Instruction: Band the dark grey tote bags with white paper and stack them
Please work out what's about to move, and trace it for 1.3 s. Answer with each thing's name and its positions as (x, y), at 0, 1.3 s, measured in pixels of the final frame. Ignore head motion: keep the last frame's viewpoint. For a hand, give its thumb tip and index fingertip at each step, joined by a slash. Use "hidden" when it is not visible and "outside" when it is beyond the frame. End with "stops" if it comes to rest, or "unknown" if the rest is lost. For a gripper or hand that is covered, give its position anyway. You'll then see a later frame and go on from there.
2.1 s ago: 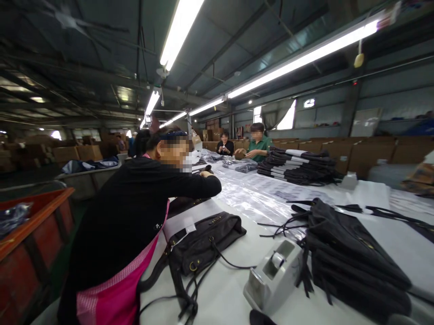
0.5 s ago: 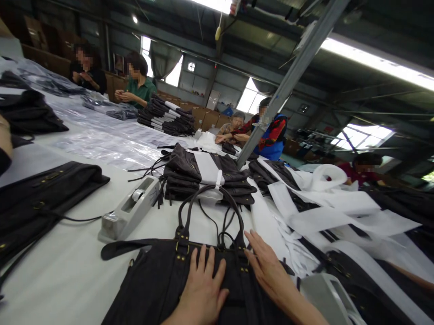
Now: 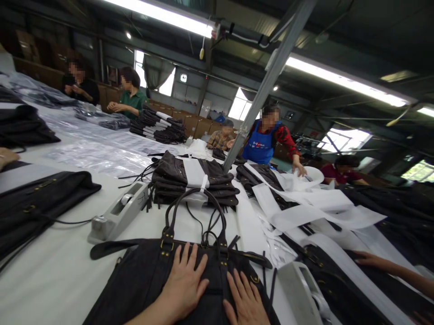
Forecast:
dark grey tote bag: (186, 289) (190, 274)
left hand: (210, 279)/(209, 255) (190, 236)/(179, 234)

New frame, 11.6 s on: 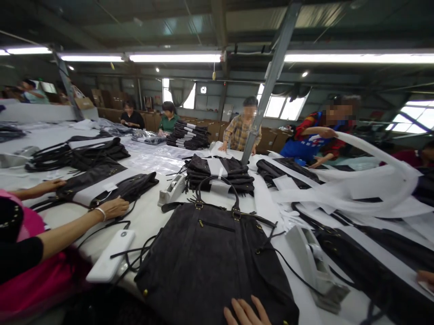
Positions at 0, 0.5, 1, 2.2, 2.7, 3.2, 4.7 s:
dark grey tote bag: (214, 266) (214, 266) (214, 266) (206, 224) (201, 235) (197, 238) (193, 237)

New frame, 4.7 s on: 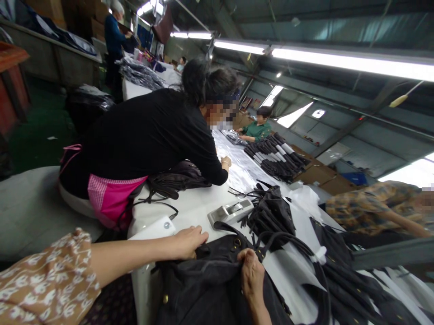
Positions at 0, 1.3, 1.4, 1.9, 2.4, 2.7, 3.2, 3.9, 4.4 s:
dark grey tote bag: (214, 291) (215, 291) (217, 291) (221, 290) (225, 287) (233, 282) (231, 277) (227, 303) outside
left hand: (197, 260)/(207, 245) (187, 256)/(191, 260) (198, 299)/(197, 266) (177, 275)/(195, 259) (198, 274)/(209, 251) (198, 273)/(203, 276) (196, 267)/(196, 273) (228, 310)/(238, 269) (212, 315)/(223, 276)
right hand: (250, 250)/(239, 260) (226, 224)/(221, 233) (224, 223)/(219, 231) (219, 228)/(214, 226) (246, 251)/(232, 241) (248, 251)/(235, 243) (233, 242)/(235, 247) (229, 235)/(232, 237) outside

